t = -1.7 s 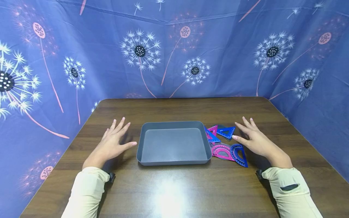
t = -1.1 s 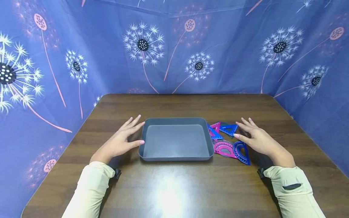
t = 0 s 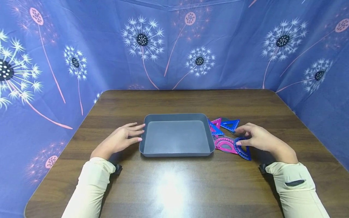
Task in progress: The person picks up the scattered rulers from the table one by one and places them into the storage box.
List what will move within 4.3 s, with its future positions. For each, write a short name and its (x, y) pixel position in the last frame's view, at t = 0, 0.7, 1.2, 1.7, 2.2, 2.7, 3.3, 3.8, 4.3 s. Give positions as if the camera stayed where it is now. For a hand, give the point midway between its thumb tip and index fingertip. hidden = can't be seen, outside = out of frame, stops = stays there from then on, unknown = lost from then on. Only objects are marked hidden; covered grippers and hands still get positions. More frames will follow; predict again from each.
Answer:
blue protractor: (243, 148) (244, 149) (246, 150) (245, 148) (241, 136) (200, 128) (190, 145) (183, 148) (183, 149)
right hand: (240, 138) (242, 145) (244, 143) (247, 138) (248, 124) (209, 121) (195, 140) (189, 146) (187, 149)

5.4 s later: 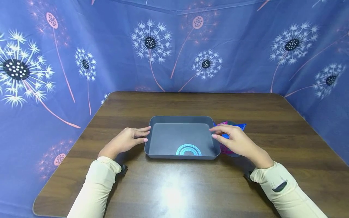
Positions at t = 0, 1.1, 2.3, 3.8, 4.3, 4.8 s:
pink protractor: (229, 149) (233, 146) (233, 147) (237, 134) (230, 130) (209, 139)
right hand: (215, 135) (238, 145) (239, 148) (244, 128) (240, 127) (215, 135)

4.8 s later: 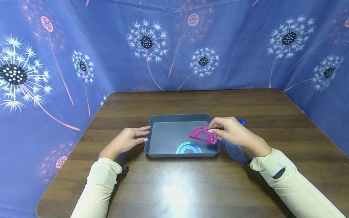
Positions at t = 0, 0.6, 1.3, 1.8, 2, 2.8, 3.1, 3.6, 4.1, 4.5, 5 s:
pink protractor: (204, 136) (201, 147) (198, 148) stops
right hand: (213, 132) (207, 142) (204, 145) (203, 146) (203, 146) (204, 147) (203, 147) (203, 146) (221, 121) (228, 122) (235, 137)

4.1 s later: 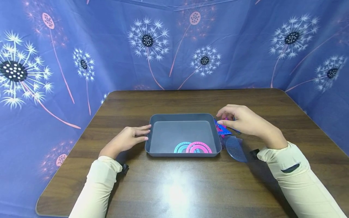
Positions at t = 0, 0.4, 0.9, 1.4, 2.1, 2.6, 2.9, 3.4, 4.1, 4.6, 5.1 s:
large clear protractor: (236, 150) (236, 150) (236, 150) (236, 150) (237, 151) (237, 152) (238, 150) (240, 149) (245, 144) (238, 124) (228, 120)
right hand: (222, 121) (229, 121) (236, 137) (235, 146) (236, 146) (237, 144) (237, 141) (240, 137) (249, 130) (246, 111) (238, 108)

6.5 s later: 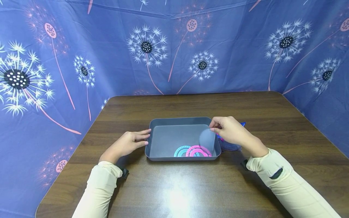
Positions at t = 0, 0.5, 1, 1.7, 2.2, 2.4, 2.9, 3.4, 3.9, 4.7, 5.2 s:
right hand: (214, 130) (209, 137) (206, 142) (207, 145) (206, 145) (206, 145) (213, 134) (238, 129) (236, 144) (237, 148) (239, 147)

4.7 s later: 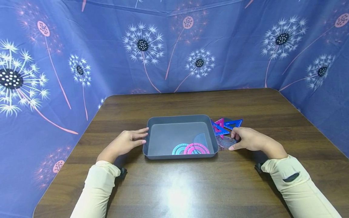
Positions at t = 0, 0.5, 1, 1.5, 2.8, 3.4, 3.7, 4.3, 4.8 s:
small clear protractor: (227, 142) (228, 142) (231, 140) (235, 135) (232, 116) (218, 132) (208, 140) (196, 146) (195, 146)
right hand: (235, 145) (236, 144) (239, 140) (242, 133) (245, 114) (227, 125) (219, 136) (211, 148) (208, 156)

